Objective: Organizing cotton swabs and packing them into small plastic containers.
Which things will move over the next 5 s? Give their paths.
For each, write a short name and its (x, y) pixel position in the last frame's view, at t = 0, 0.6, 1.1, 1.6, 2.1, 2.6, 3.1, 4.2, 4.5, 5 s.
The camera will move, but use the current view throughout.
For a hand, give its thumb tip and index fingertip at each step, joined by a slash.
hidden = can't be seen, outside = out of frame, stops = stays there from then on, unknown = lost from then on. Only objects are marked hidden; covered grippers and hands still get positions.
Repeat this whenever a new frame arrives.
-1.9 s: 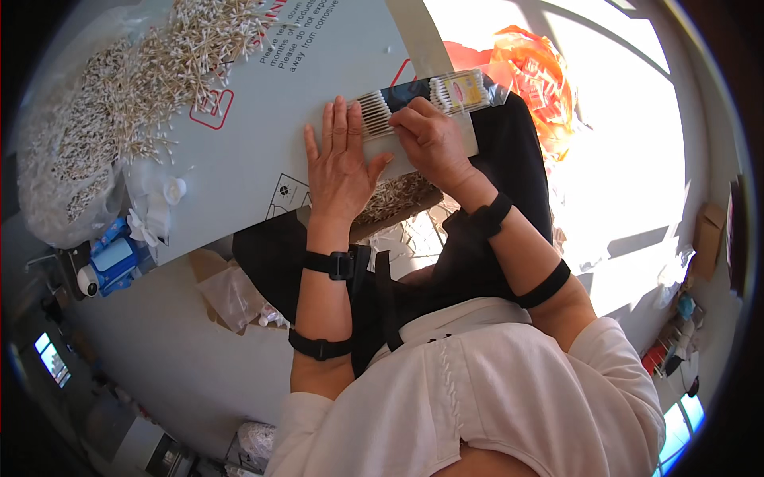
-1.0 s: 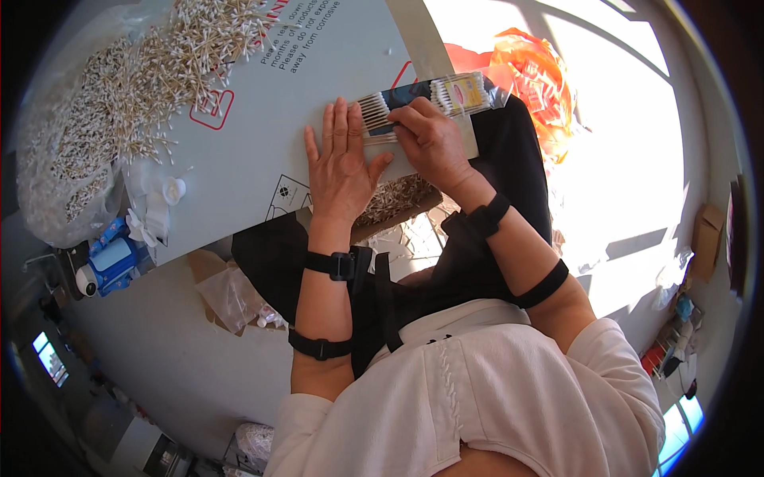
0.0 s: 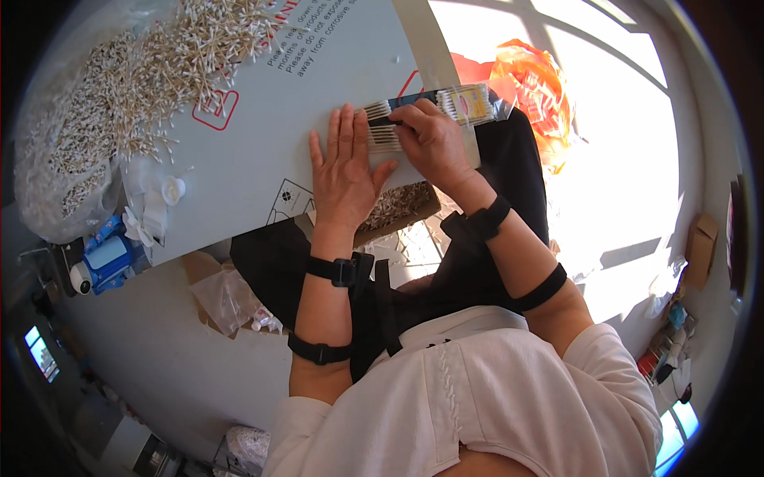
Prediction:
bunch of cotton swabs: (381, 128) (381, 127) (377, 124) (379, 122) (421, 112) (427, 110) (429, 108) (452, 105) (463, 105) (463, 105)
right hand: (399, 127)/(395, 120) (396, 130)/(392, 113) (397, 144)/(381, 102) (446, 115)/(453, 68) (442, 121)/(449, 78) (438, 135)/(447, 80) (448, 127)/(451, 78) (469, 87)/(458, 74) (497, 85)/(504, 66) (391, 125)/(384, 119)

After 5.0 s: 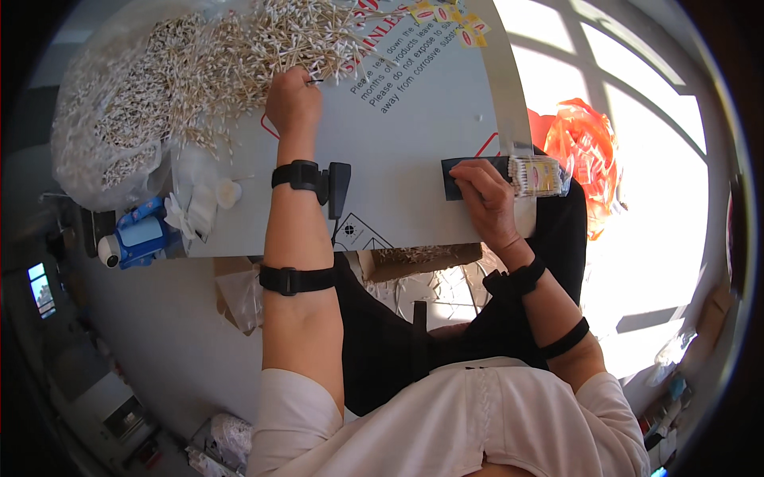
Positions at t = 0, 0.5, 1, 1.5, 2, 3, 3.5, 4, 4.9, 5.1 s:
crumpled white tissue: (187, 217) (187, 217) (187, 217) (187, 217) (183, 206) (387, 81) (448, 242) (489, 124) (343, 239) (195, 220)
small dark scrap: (313, 81) (340, 116) (363, 143) hidden hidden hidden hidden hidden hidden hidden
left hand: (306, 82)/(303, 78) (346, 161)/(342, 162) (354, 149)/(349, 145) (313, 178)/(315, 176) (194, 213)/(190, 213) (389, 104)/(387, 87) (447, 251)/(453, 252) (467, 125)/(473, 120) (332, 241)/(336, 234) (190, 220)/(189, 209)
right hand: (463, 179)/(458, 173) (465, 177)/(460, 171) (459, 175)/(455, 170) (449, 151)/(445, 136) (447, 180)/(442, 154) (494, 201)/(492, 190) (531, 220)/(527, 213) (542, 230)/(536, 224) (501, 214)/(494, 210) (482, 199)/(475, 197)

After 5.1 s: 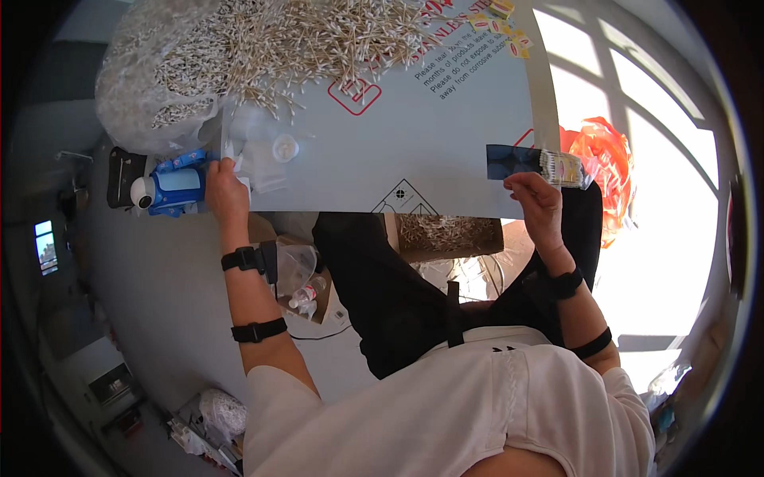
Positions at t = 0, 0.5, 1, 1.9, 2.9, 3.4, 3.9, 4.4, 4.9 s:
bunch of cotton swabs: hidden hidden (393, 38) (448, 106) (453, 170) (468, 169) (468, 164) (471, 162) (478, 164)
left hand: (233, 176)/(235, 164) (322, 76)/(337, 53) (378, 32)/(392, 25) (441, 144)/(427, 102) (450, 180)/(453, 177) (468, 175)/(461, 159) (471, 174)/(461, 165) (471, 175)/(462, 150) (469, 176)/(466, 146)
right hand: (515, 184)/(509, 182) (498, 157)/(494, 151) (495, 161)/(492, 155) (493, 140)/(509, 115) (484, 160)/(490, 156) (475, 130)/(483, 128) (471, 140)/(478, 133) (481, 146)/(483, 145) (483, 130)/(486, 126)

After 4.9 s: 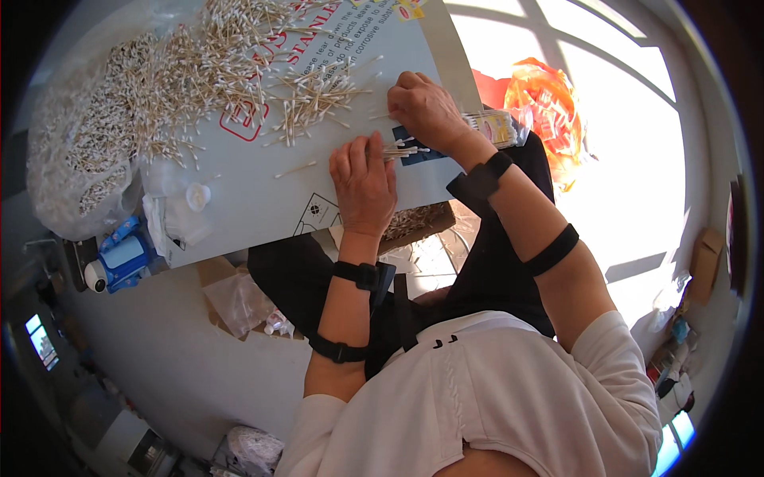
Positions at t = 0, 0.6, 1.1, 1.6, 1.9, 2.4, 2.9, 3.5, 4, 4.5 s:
bunch of cotton swabs: (396, 149) (383, 149) (379, 151) (391, 142) (387, 141) (385, 143) (389, 141) (386, 142) (386, 141) (382, 148)
left hand: (390, 165)/(376, 135) (358, 166)/(342, 142) (326, 134)/(326, 125) (379, 156)/(379, 144) (379, 164)/(380, 159) (365, 138)/(343, 117) (377, 146)/(374, 139) (353, 133)/(360, 128) (356, 130)/(357, 121) (352, 124)/(354, 119)
right hand: (393, 110)/(395, 105) (402, 113)/(405, 108) (394, 127)/(396, 126) (420, 131)/(419, 114) (427, 128)/(424, 113) (409, 115)/(401, 99) (422, 111)/(410, 99) (422, 109)/(411, 103) (409, 117)/(404, 106) (399, 133)/(392, 126)

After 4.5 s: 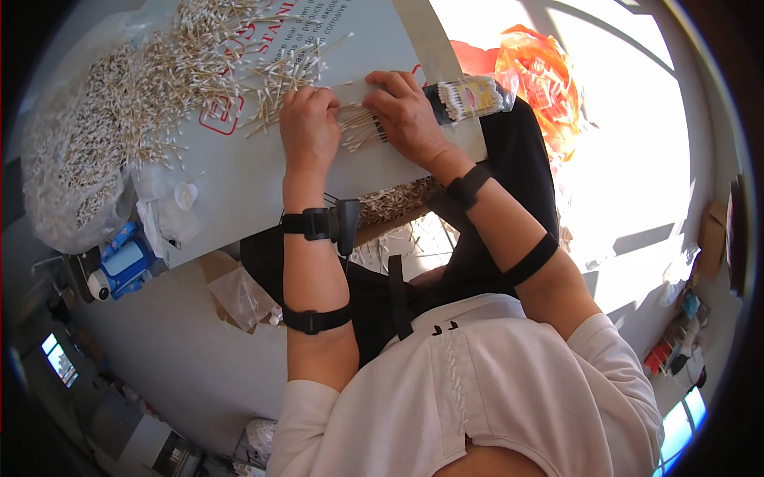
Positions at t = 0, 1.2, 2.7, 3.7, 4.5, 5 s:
left hand: (329, 106)/(331, 100) (356, 132)/(357, 125) (354, 120)/(346, 97) (355, 120)/(354, 112) (346, 114)/(345, 108) (333, 99)/(332, 96)
right hand: (378, 110)/(370, 103) (401, 89)/(388, 78) (391, 77)/(377, 67) (390, 78)/(377, 69) (388, 90)/(384, 80) (393, 90)/(387, 82)

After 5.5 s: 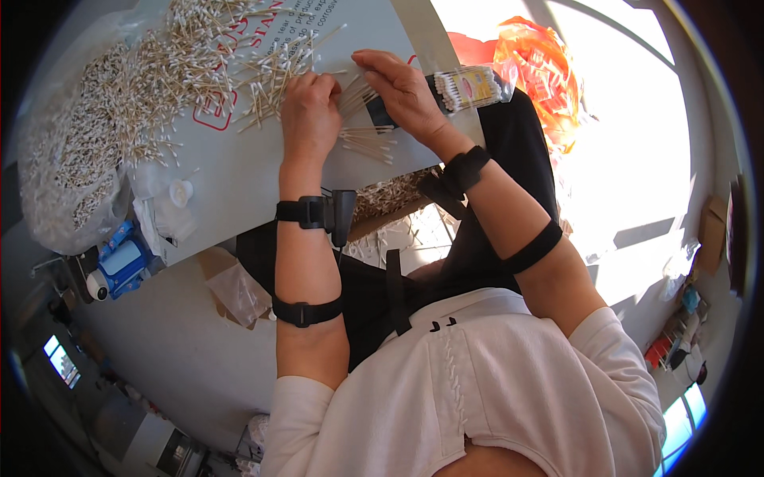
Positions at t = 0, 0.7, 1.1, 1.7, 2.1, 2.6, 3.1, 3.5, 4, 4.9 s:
left hand: (332, 94)/(334, 91) (358, 143)/(358, 125) (368, 134)/(356, 116) (336, 99)/(322, 83) (359, 115)/(359, 108) (349, 113)/(348, 109) (353, 148)/(349, 132) (339, 105)/(338, 95) (346, 80)/(349, 78) (328, 97)/(329, 76)
right hand: (368, 73)/(357, 61) (396, 77)/(386, 63) (395, 84)/(381, 70) (401, 77)/(386, 63) (416, 90)/(408, 85) (415, 90)/(407, 86) (417, 89)/(408, 83) (413, 93)/(410, 88) (413, 93)/(409, 87) (377, 87)/(372, 69)

